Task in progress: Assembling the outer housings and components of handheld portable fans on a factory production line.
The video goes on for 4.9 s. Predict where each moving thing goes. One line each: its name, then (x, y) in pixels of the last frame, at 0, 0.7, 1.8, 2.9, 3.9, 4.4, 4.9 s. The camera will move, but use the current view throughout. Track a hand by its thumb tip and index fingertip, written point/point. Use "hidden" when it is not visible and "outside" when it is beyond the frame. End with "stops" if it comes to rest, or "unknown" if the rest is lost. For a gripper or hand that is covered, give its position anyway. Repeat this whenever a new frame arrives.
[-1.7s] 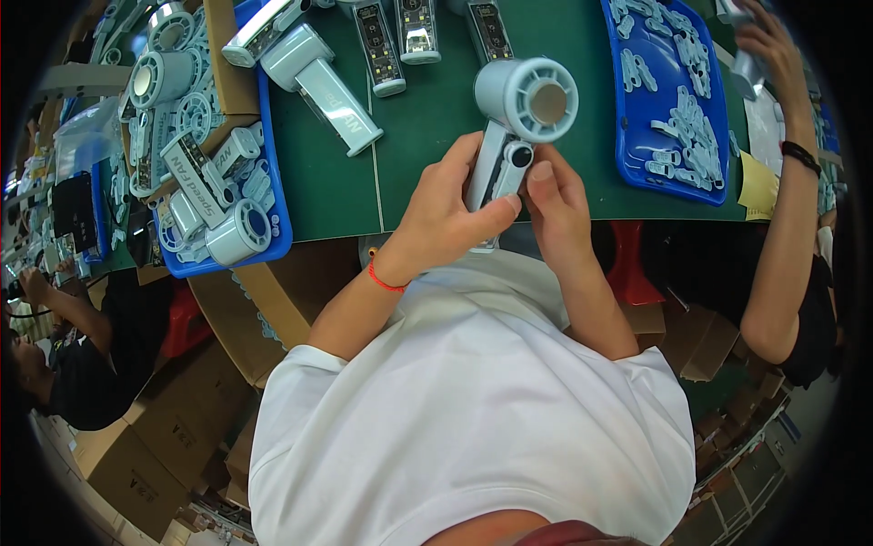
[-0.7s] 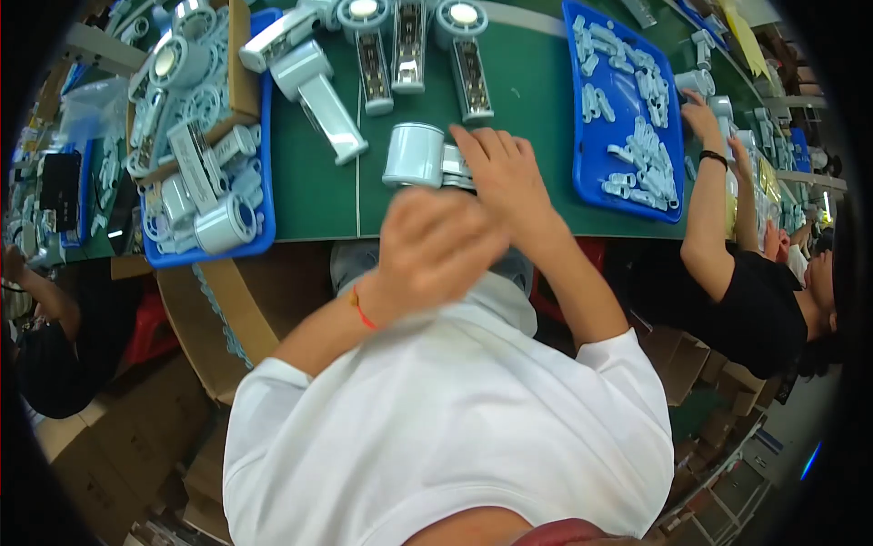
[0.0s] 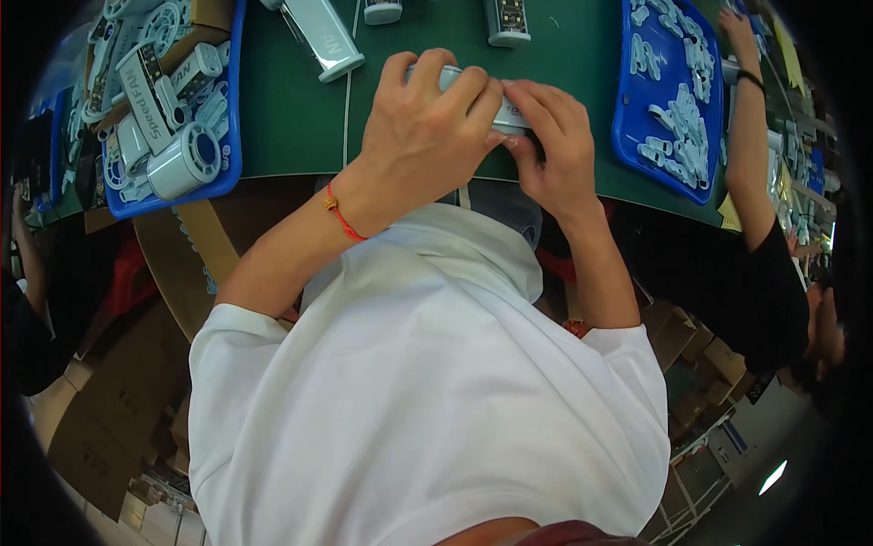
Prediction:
small light blue button cover: hidden hidden hidden (577, 108) (553, 92) (542, 85) (539, 57)
left hand: (487, 130)/(489, 90) (483, 112)/(494, 81) unknown
right hand: (509, 134)/(510, 87) (510, 133)/(523, 86) (665, 111)/(670, 74) (590, 106)/(592, 80) (557, 96)/(560, 66) (546, 86)/(551, 68) (531, 64)/(537, 37)

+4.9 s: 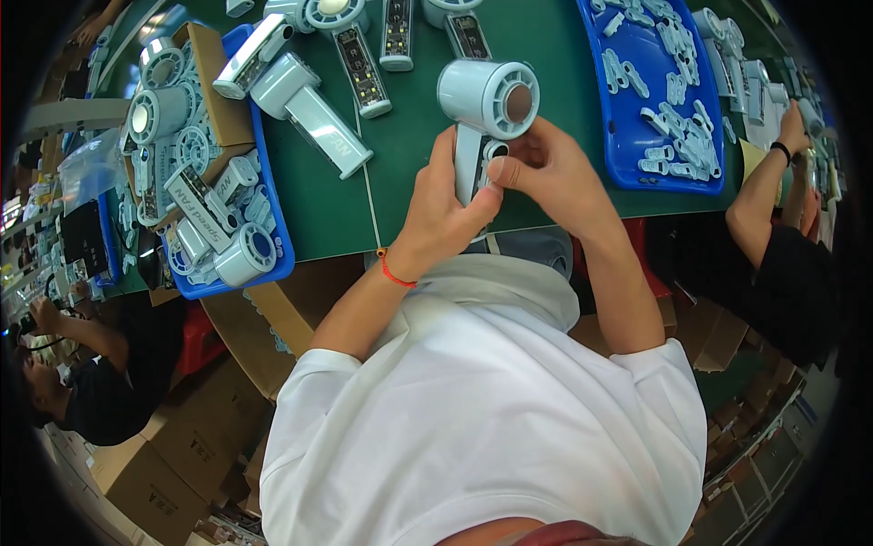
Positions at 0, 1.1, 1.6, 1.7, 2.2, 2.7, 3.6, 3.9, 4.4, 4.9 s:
light blue handheld fan: (484, 134) (480, 202) (480, 200) (482, 199) (478, 87) outside outside outside outside hidden
light blue handheld fan: hidden hidden hidden hidden outside outside outside (522, 24) stops
light blue handheld fan: hidden hidden hidden hidden hidden outside outside outside outside (483, 132)
small light blue button cover: hidden hidden hidden hidden hidden (638, 79) (643, 33) (679, 67) (611, 62) (540, 162)
left hand: (498, 197)/(466, 130) (487, 224)/(487, 181) (486, 218)/(490, 181) (486, 216)/(491, 178) (543, 157)/(484, 81) outside outside outside outside (512, 177)/(460, 117)
right hand: (485, 177)/(492, 139) (518, 224)/(505, 174) (512, 219)/(508, 179) (510, 215)/(510, 175) (557, 174)/(556, 109) (649, 94)/(646, 67) (639, 35)/(640, 21) (665, 65)/(657, 41) (613, 73)/(604, 40) (545, 167)/(538, 128)

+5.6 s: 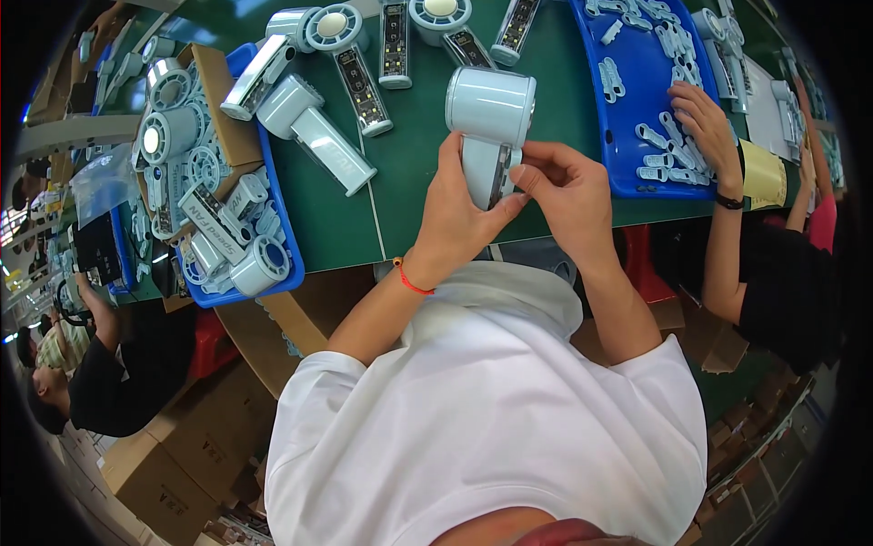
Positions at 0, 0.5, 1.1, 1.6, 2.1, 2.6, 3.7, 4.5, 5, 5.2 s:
light blue handheld fan: (488, 136) (492, 137) (503, 144) (524, 156) (521, 146) (579, 206) (490, 193) (492, 190) (487, 192) (487, 181)
small light blue button cover: (511, 172) (508, 171) (506, 176) (520, 196) (516, 177) hidden hidden hidden hidden hidden
left hand: (526, 200)/(470, 126) (506, 193)/(476, 137) (513, 199)/(503, 161) (528, 213)/(506, 152) (518, 193)/(493, 143) (462, 213)/(468, 201) (496, 218)/(495, 179) (497, 212)/(499, 178) (497, 212)/(502, 183) (499, 207)/(504, 175)
right hand: (514, 171)/(516, 146) (505, 170)/(511, 150) (513, 161)/(501, 133) (526, 171)/(507, 144) (521, 159)/(506, 135) (494, 175)/(504, 157) (524, 220)/(511, 172) (528, 209)/(516, 172) (523, 213)/(516, 178) (523, 203)/(515, 166)

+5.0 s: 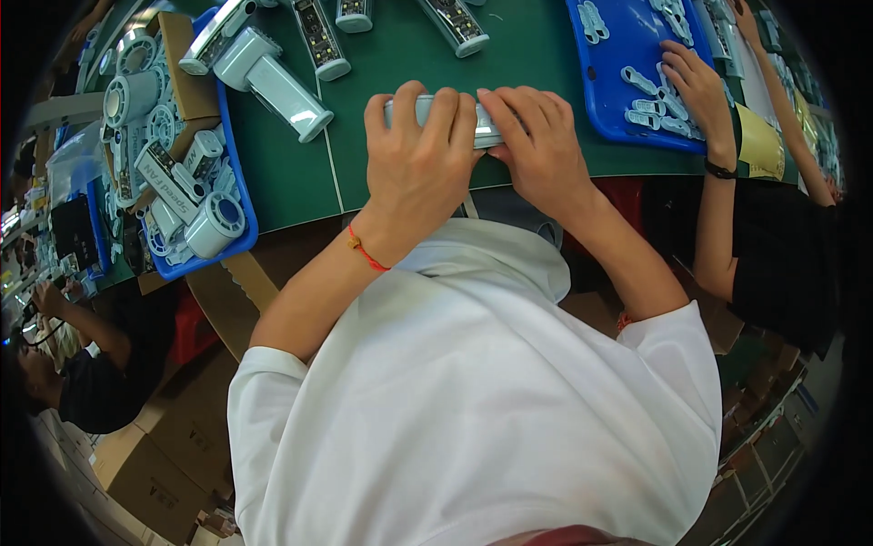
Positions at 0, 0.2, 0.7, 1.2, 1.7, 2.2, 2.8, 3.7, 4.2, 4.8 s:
light blue handheld fan: (450, 120) (450, 107) outside outside outside stops
light blue handheld fan: hidden hidden outside outside outside hidden (436, 40) (455, 56) (472, 67) (518, 47)
small light blue button cover: hidden hidden hidden outside outside (517, 111) (468, 95) (468, 111) (479, 119) hidden
left hand: (463, 142)/(464, 101) (465, 135)/(466, 91) outside outside outside outside (485, 137)/(417, 55) (466, 136)/(453, 86) (482, 144)/(468, 89) (475, 124)/(440, 45)
right hand: (495, 144)/(482, 96) (495, 132)/(479, 81) (595, 24)/outside (606, 9)/outside outside (534, 125)/(522, 100) (469, 94)/(476, 74) (464, 100)/(464, 56) (482, 94)/(461, 69) (444, 93)/(456, 22)

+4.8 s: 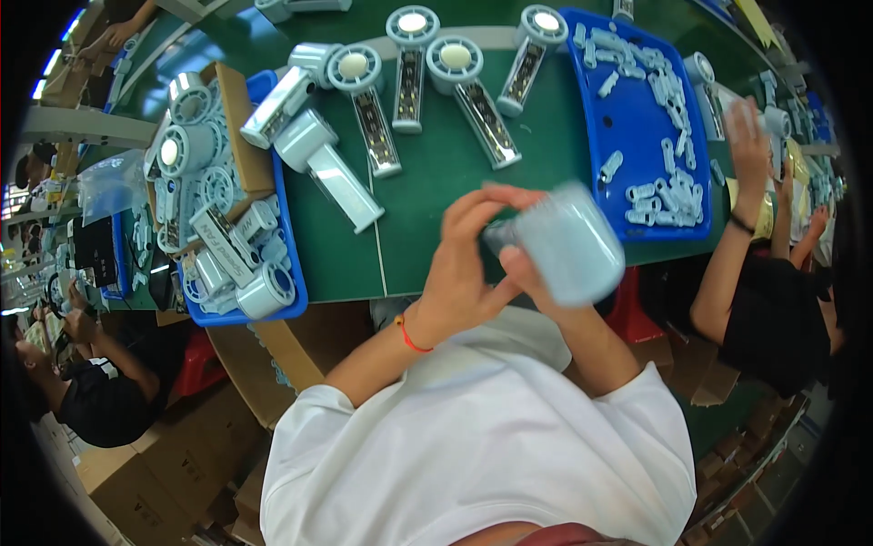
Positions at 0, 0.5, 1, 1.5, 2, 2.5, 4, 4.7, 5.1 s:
light blue handheld fan: (557, 243) (530, 248) (493, 250) (497, 252) (508, 204) outside hidden hidden hidden
light blue handheld fan: (297, 5) (297, 5) (297, 5) (297, 5) (297, 5) (297, 5) (493, 207) stops
small light blue button cover: (611, 167) (611, 167) (611, 167) (611, 167) (611, 167) (628, 167) (515, 236) (506, 234) (499, 234)
left hand: (513, 262)/(498, 205) (495, 328)/(501, 330) (504, 273)/(506, 235) (502, 266)/(506, 236) (518, 259)/(459, 184) outside (524, 270)/(477, 197) (511, 252)/(479, 191) (500, 253)/(483, 202)
right hand: (502, 256)/(513, 195) (493, 258)/(499, 226) (525, 270)/(518, 230) (521, 265)/(522, 230) (535, 259)/(539, 204) (638, 180)/(627, 155) (518, 244)/(517, 216) (510, 230)/(520, 216) (496, 237)/(498, 200)

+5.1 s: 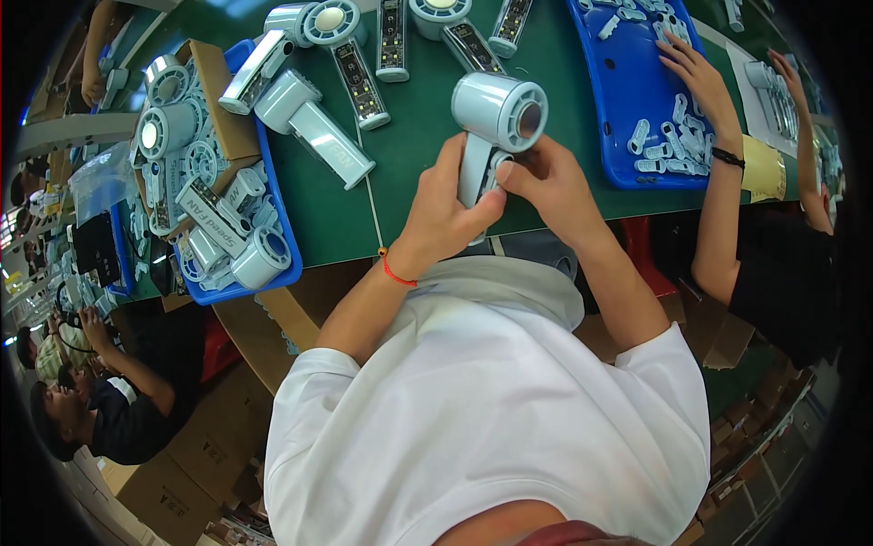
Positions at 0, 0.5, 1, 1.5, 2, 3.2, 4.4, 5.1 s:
light blue handheld fan: (511, 19) (511, 19) (511, 19) (511, 19) (511, 19) (511, 19) outside (487, 125)
light blue handheld fan: (491, 141) (518, 153) (589, 196) (485, 176) (475, 172) outside hidden hidden
small light blue button cover: hidden hidden hidden hidden hidden (654, 108) (542, 186) (516, 156)
left hand: (498, 193)/(476, 139) (506, 211)/(484, 139) (486, 255)/(488, 254) (494, 203)/(495, 160) (482, 186)/(444, 139) outside outside (521, 188)/(478, 114)
right hand: (492, 175)/(493, 136) (488, 194)/(481, 134) (519, 185)/(527, 154) (522, 201)/(513, 156) (516, 201)/(511, 150) (656, 111)/(645, 79) (545, 198)/(538, 182) (519, 155)/(518, 136)

